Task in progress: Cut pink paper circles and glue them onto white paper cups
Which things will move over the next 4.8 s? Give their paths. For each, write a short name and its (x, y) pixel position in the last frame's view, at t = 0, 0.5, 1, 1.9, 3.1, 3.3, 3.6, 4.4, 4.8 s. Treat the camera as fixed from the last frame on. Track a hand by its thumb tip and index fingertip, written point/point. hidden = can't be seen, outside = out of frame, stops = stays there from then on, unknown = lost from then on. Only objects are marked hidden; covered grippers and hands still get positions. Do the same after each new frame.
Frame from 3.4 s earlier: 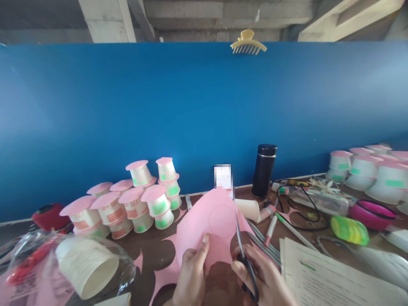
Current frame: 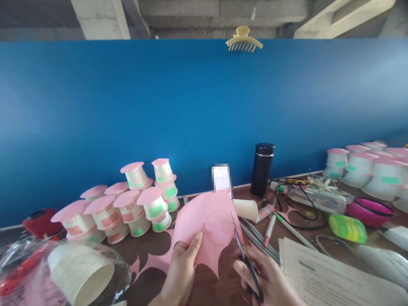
left hand: (201, 233)/(203, 243) (200, 253)/(201, 237) (187, 267)/(192, 228) unknown
right hand: (234, 257)/(233, 262) (234, 258)/(234, 267) (232, 263)/(232, 270) (229, 264)/(231, 272) (228, 269)/(232, 274) (227, 271)/(232, 277) (231, 267)/(230, 274) (231, 264)/(231, 270) (232, 264)/(232, 273)

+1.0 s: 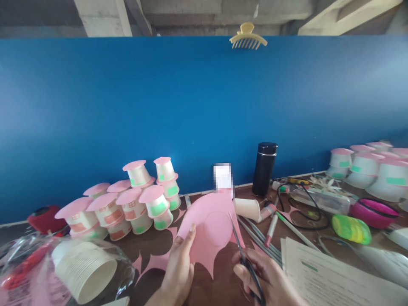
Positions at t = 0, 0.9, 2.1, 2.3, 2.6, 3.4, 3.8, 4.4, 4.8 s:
right hand: (234, 261)/(234, 269) (231, 263)/(233, 270) (230, 267)/(233, 272) (229, 269)/(234, 275) (232, 266)/(232, 272) (233, 262)/(232, 269) (233, 262)/(233, 272) (233, 264)/(232, 272) (232, 268)/(233, 275)

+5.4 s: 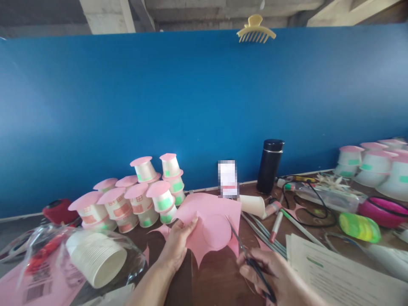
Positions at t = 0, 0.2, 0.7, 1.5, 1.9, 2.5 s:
right hand: (239, 264)/(240, 270) (241, 267)/(240, 270) (241, 266)/(239, 271) (240, 267)/(238, 272) (240, 267)/(239, 275) (242, 270)/(242, 279)

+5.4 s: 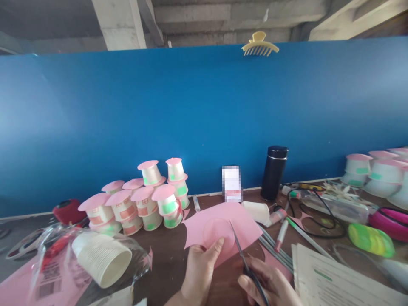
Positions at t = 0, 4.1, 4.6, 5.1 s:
left hand: (225, 237)/(223, 259) (217, 234)/(219, 246) (217, 234)/(220, 241) unknown

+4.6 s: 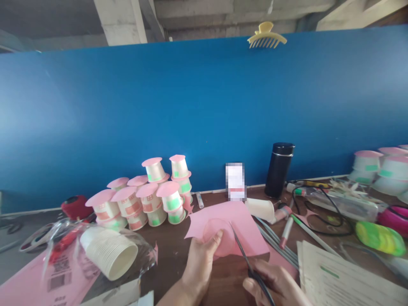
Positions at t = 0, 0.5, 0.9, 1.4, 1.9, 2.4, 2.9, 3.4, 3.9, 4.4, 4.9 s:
right hand: (241, 280)/(253, 292) (242, 282)/(254, 296) (243, 280)/(253, 293) (242, 283)/(246, 289) (242, 279)/(254, 290) (240, 280)/(236, 267) (241, 281)/(256, 289) (242, 277)/(261, 291) (243, 279)/(259, 293) (244, 279)/(253, 292) (242, 280)/(245, 281)

